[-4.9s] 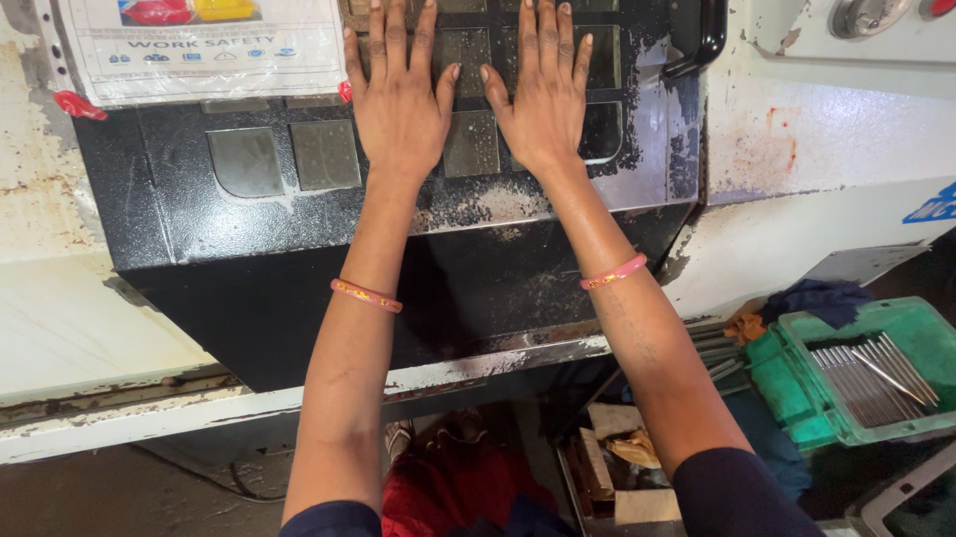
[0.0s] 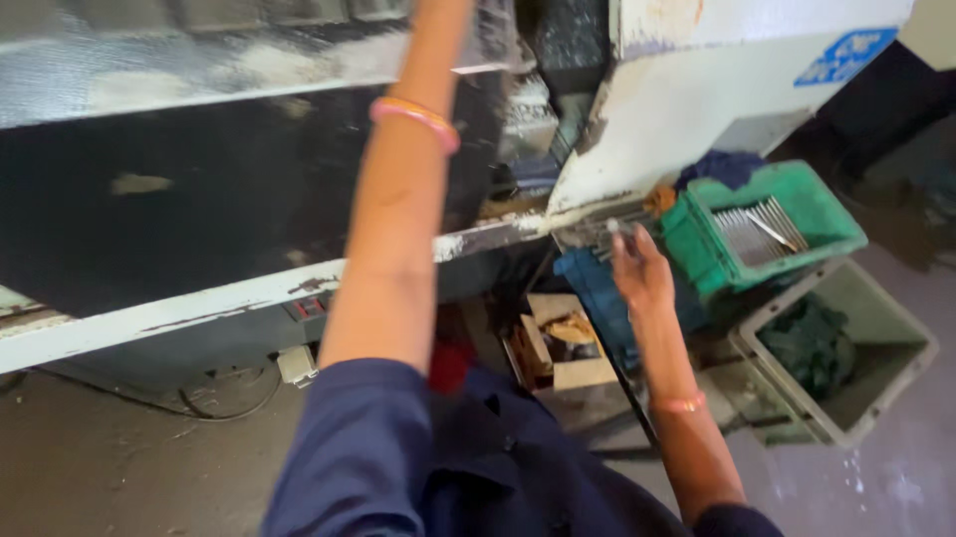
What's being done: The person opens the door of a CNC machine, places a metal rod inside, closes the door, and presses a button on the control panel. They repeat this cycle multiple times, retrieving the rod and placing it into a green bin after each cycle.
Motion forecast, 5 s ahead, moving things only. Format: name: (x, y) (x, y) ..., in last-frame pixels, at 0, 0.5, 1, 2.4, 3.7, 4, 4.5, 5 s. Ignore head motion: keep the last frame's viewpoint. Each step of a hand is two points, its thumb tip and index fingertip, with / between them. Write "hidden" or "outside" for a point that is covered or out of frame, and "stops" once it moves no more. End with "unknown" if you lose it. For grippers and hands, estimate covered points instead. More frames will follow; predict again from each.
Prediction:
unmachined metal rod: (618, 236) (554, 211) (429, 125) outside outside outside outside outside
right hand: (639, 220)/(636, 211) (567, 185)/(562, 180) (438, 112)/(417, 114) outside outside outside outside outside

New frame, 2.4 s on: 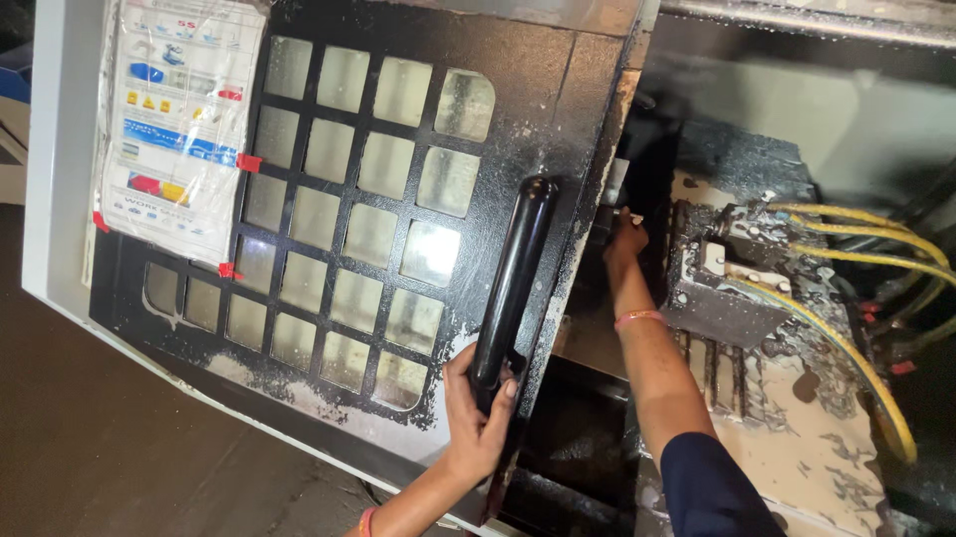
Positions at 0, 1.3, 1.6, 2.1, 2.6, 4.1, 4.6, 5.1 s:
black sliding machine door with grid window: (306, 283) (304, 270) (313, 278) (305, 276) (314, 279) (305, 336) (321, 312) (335, 299)
unmachined metal rod: (632, 219) (660, 233) (659, 231) (648, 223) (649, 231) (630, 214) stops
shiny machined metal rod: hidden (625, 219) (625, 219) hidden hidden (641, 230) stops
left hand: (509, 380)/(484, 344) (503, 400)/(478, 363) (503, 403)/(478, 365) (517, 394)/(491, 352) (517, 400)/(492, 355) (517, 385)/(490, 342) (506, 396)/(474, 353) (505, 401)/(474, 355)
right hand: (633, 177)/(631, 184) (715, 208)/(664, 202) (715, 205)/(661, 205) (695, 188)/(647, 192) (634, 206)/(657, 197) (604, 213)/(658, 189) (600, 223)/(657, 202) (597, 225)/(654, 204)

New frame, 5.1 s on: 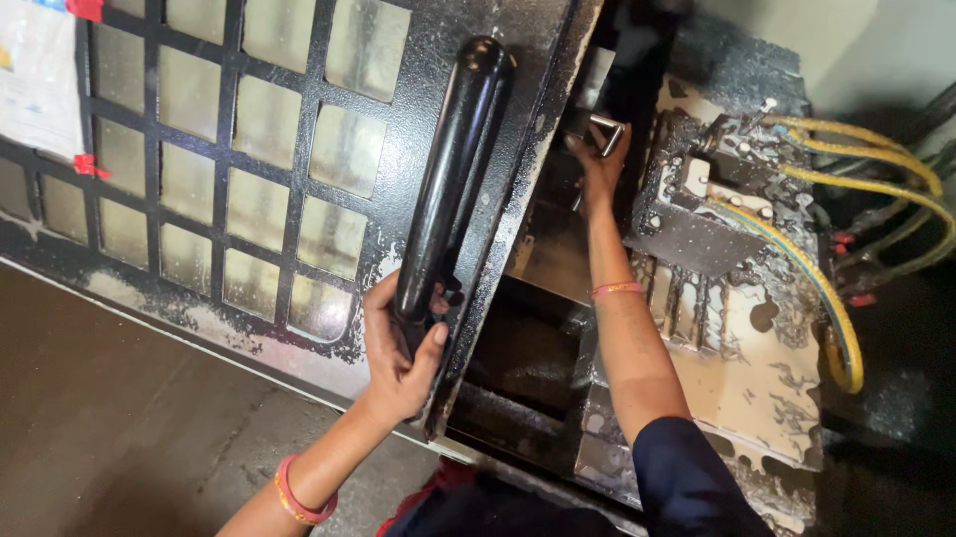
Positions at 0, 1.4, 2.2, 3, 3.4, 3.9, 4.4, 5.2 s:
black sliding machine door with grid window: (224, 201) (318, 226) (507, 292) (541, 312) (558, 313) (572, 316) (586, 318) (580, 378)
shiny machined metal rod: (611, 143) (687, 298) outside outside outside outside outside outside
left hand: (442, 326)/(408, 274) (421, 308)/(366, 253) (592, 385)/(572, 325) (826, 469)/(846, 361) (874, 465)/(916, 402) unknown
right hand: (566, 130)/(633, 108) (661, 287)/(661, 285) outside outside outside outside outside outside

